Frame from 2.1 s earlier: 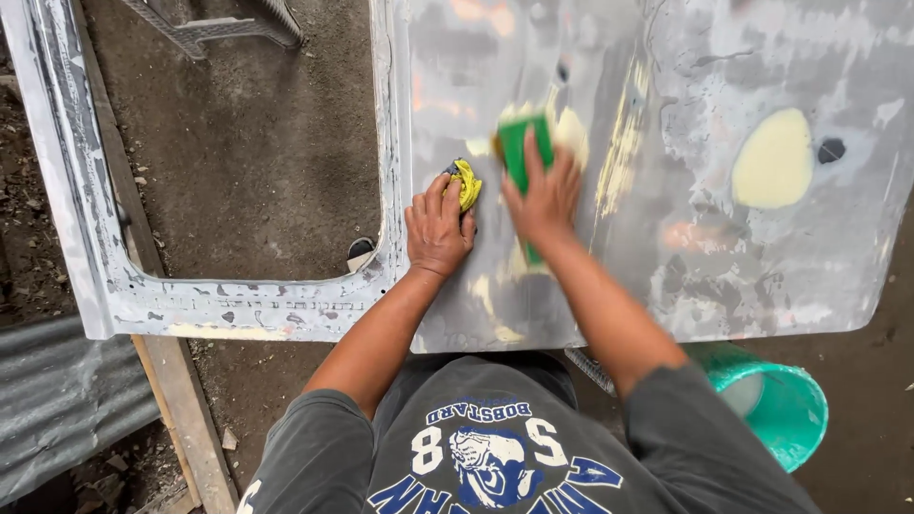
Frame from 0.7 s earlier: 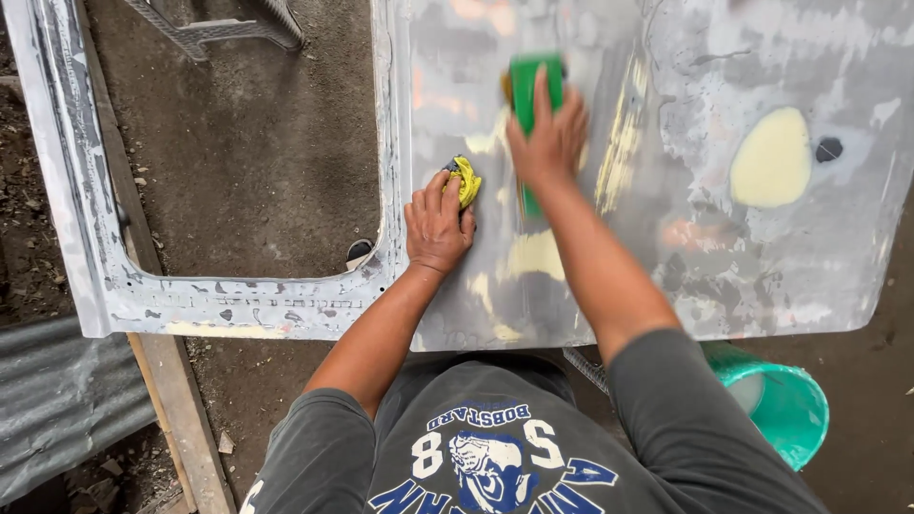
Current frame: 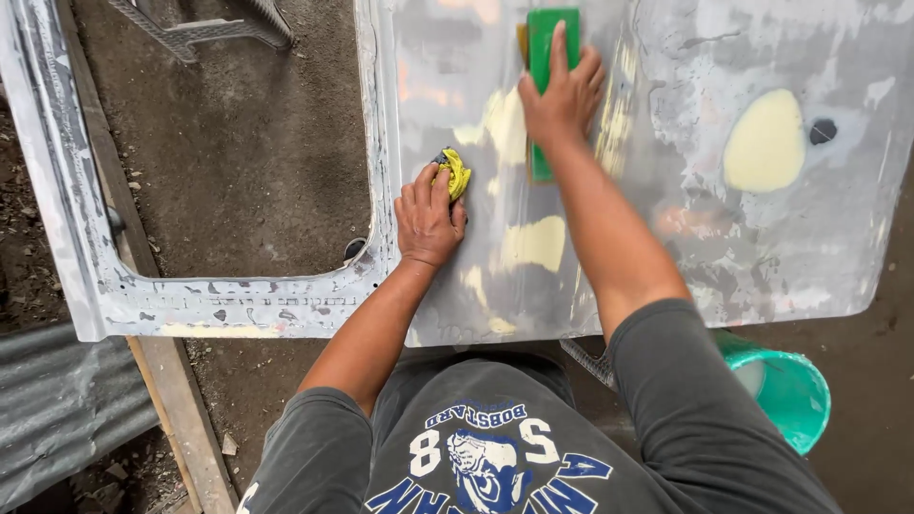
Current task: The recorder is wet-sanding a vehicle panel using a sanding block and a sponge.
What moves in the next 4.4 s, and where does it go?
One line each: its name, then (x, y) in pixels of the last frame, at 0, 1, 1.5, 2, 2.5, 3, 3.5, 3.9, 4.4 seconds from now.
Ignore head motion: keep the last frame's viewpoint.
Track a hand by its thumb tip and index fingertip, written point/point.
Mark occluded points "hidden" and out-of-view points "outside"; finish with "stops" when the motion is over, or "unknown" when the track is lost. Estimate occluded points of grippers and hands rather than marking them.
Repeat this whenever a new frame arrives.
green sanding block with sandpaper: (553, 94) (547, 245) (562, 164) (565, 110) (523, 254) (488, 242) (489, 227) (442, 233) (452, 238)
yellow and dark gray sponge rag: (450, 176) (450, 173) (448, 174) (453, 177) (472, 181) (547, 242) (560, 186) (547, 188) (527, 174)
left hand: (456, 204)/(444, 168) (457, 203)/(444, 168) (455, 203)/(443, 168) (457, 207)/(446, 171) (469, 210)/(466, 175) (543, 250)/(531, 218) (521, 250)/(481, 201) (448, 265)/(452, 214) (478, 256)/(460, 215)
right hand: (524, 79)/(564, 21) (523, 230)/(556, 184) (532, 150)/(573, 101) (531, 98)/(575, 44) (498, 239)/(532, 198) (575, 229)/(554, 199) (568, 205)/(595, 143) (521, 221)/(554, 172) (543, 188)/(525, 163)

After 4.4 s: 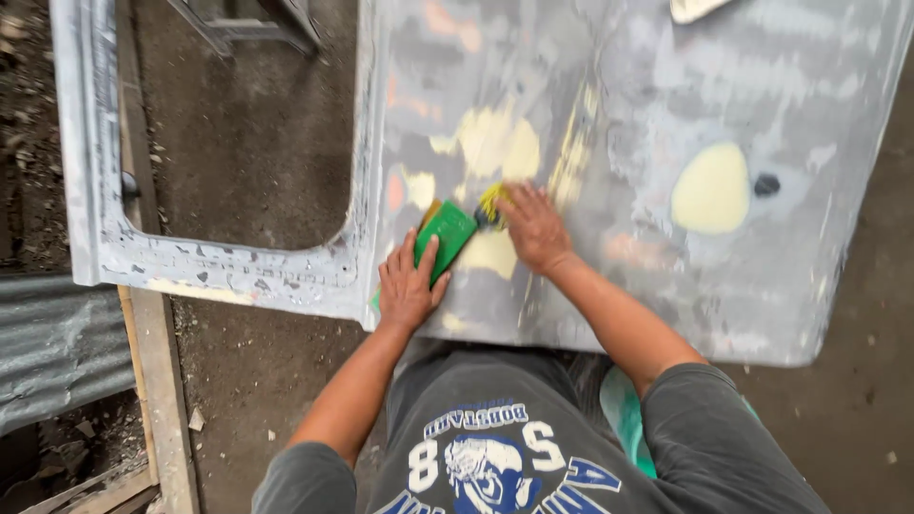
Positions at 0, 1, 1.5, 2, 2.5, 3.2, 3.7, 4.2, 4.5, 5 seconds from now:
green sanding block with sandpaper: (424, 257) (434, 249) (472, 133) (482, 183) (477, 218) (476, 230) (483, 189) (494, 124) (472, 240) (487, 161)
yellow and dark gray sponge rag: (498, 207) (527, 222) (562, 170) (584, 140) (562, 135) stops
left hand: (446, 277)/(434, 237) (448, 273)/(450, 232) (489, 153)/(484, 103) (497, 204)/(491, 158) (490, 240)/(485, 192) (492, 250)/(485, 205) (500, 208)/(492, 159) (516, 140)/(501, 89) (488, 259)/(482, 212) (503, 178)/(490, 127)
right hand: (512, 222)/(498, 198) (526, 248)/(528, 218) (553, 190)/(565, 162) (560, 162)/(584, 133) (548, 155)/(563, 122) stops

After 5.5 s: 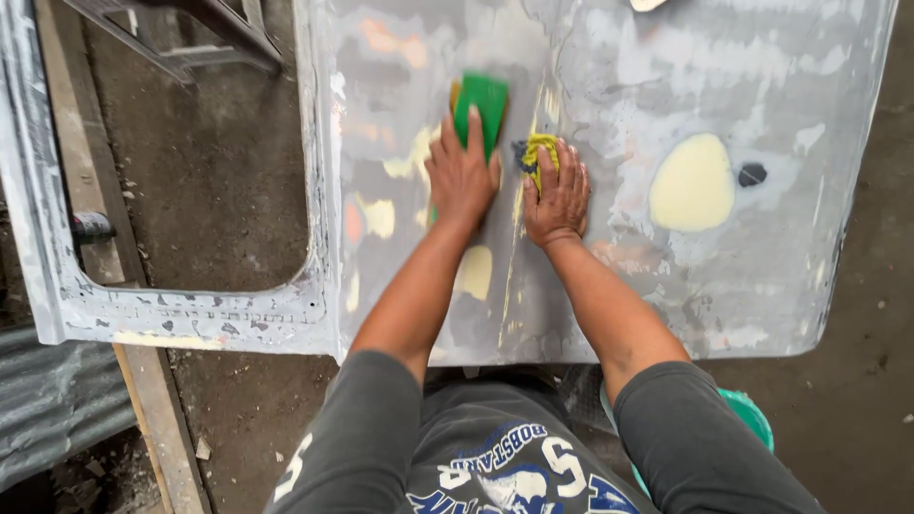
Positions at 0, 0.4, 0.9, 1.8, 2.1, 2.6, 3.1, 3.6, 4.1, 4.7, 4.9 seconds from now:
green sanding block with sandpaper: (468, 151) (470, 277) (477, 241) (463, 242) (472, 169) (458, 163) (458, 260) (462, 259) (467, 152) (478, 141) (472, 214)
left hand: (497, 166)/(475, 114) (488, 292)/(477, 248) (496, 256)/(481, 209) (484, 253)/(470, 209) (493, 187)/(479, 138) (481, 176)/(463, 127) (478, 278)/(466, 233) (484, 275)/(472, 228) (487, 175)/(471, 123) (503, 159)/(485, 109) (492, 228)/(477, 179)

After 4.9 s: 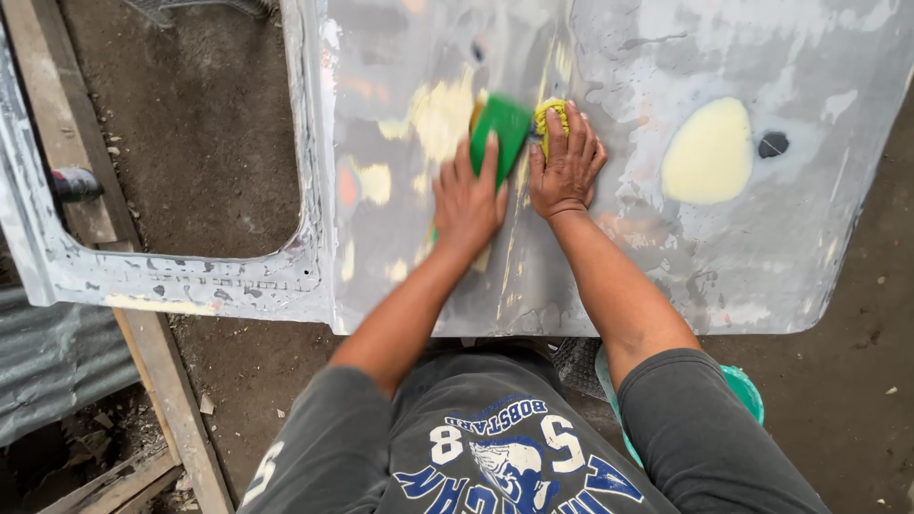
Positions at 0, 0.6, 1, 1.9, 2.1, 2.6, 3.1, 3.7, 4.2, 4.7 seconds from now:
green sanding block with sandpaper: (483, 174) (459, 145) (439, 194) (439, 104) (434, 225) (434, 136) (428, 214) stops
left hand: (503, 190)/(490, 135) (482, 160)/(463, 104) (461, 203)/(442, 155) (465, 119)/(438, 57) (454, 243)/(436, 195) (457, 152)/(432, 96) (452, 224)/(428, 181) (448, 229)/(421, 191) (449, 234)/(418, 195) (461, 224)/(419, 196)

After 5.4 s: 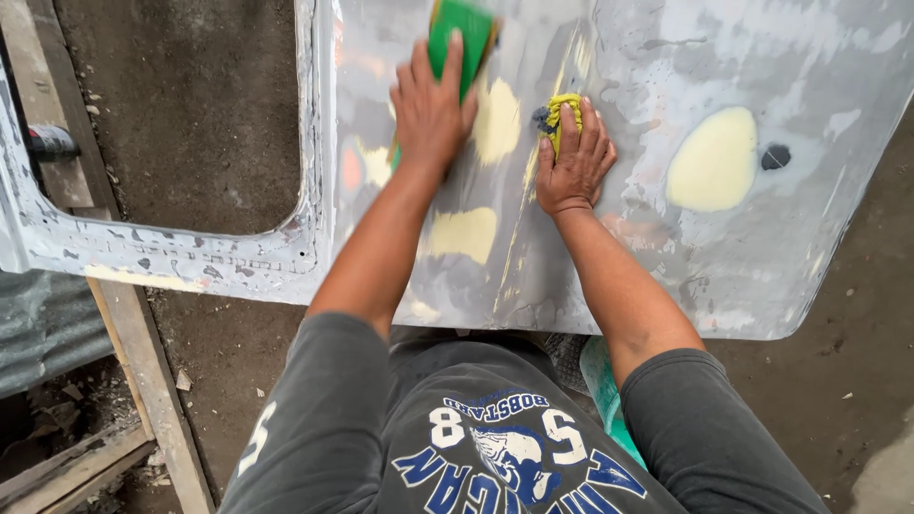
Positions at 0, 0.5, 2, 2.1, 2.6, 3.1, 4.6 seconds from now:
green sanding block with sandpaper: (444, 86) (452, 104) (463, 184) (457, 246) (478, 156) (496, 109) (465, 212)
left hand: (471, 92)/(452, 33) (477, 113)/(464, 56) (489, 192)/(480, 139) (479, 258)/(475, 212) (504, 162)/(492, 109) (521, 119)/(508, 62) (490, 221)/(480, 173)

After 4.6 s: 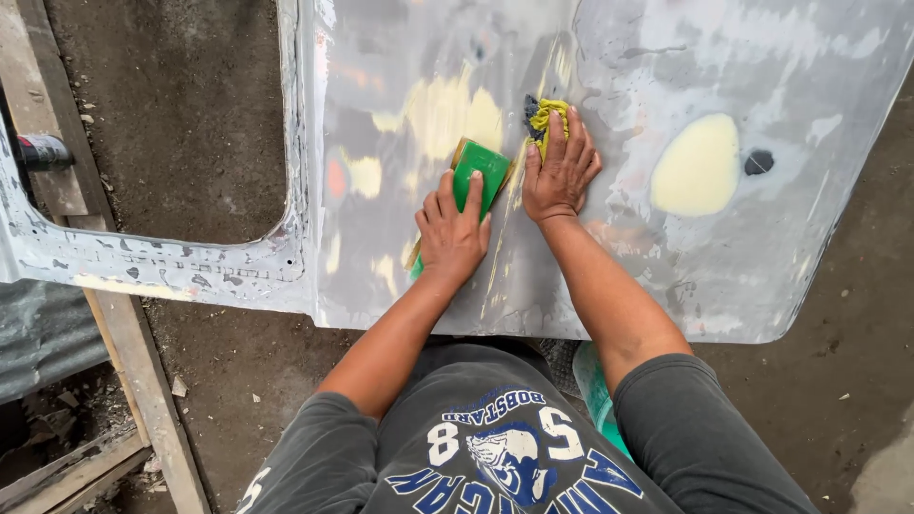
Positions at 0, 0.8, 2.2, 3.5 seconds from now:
green sanding block with sandpaper: (461, 213) (476, 134) (396, 178) (401, 233)
yellow and dark gray sponge rag: (548, 126) (548, 125) (533, 121) outside
left hand: (486, 222)/(475, 174) (502, 137)/(485, 85) (422, 175)/(389, 131) (426, 234)/(404, 194)
right hand: (532, 148)/(556, 112) (532, 149)/(556, 112) (522, 140)/(539, 102) outside

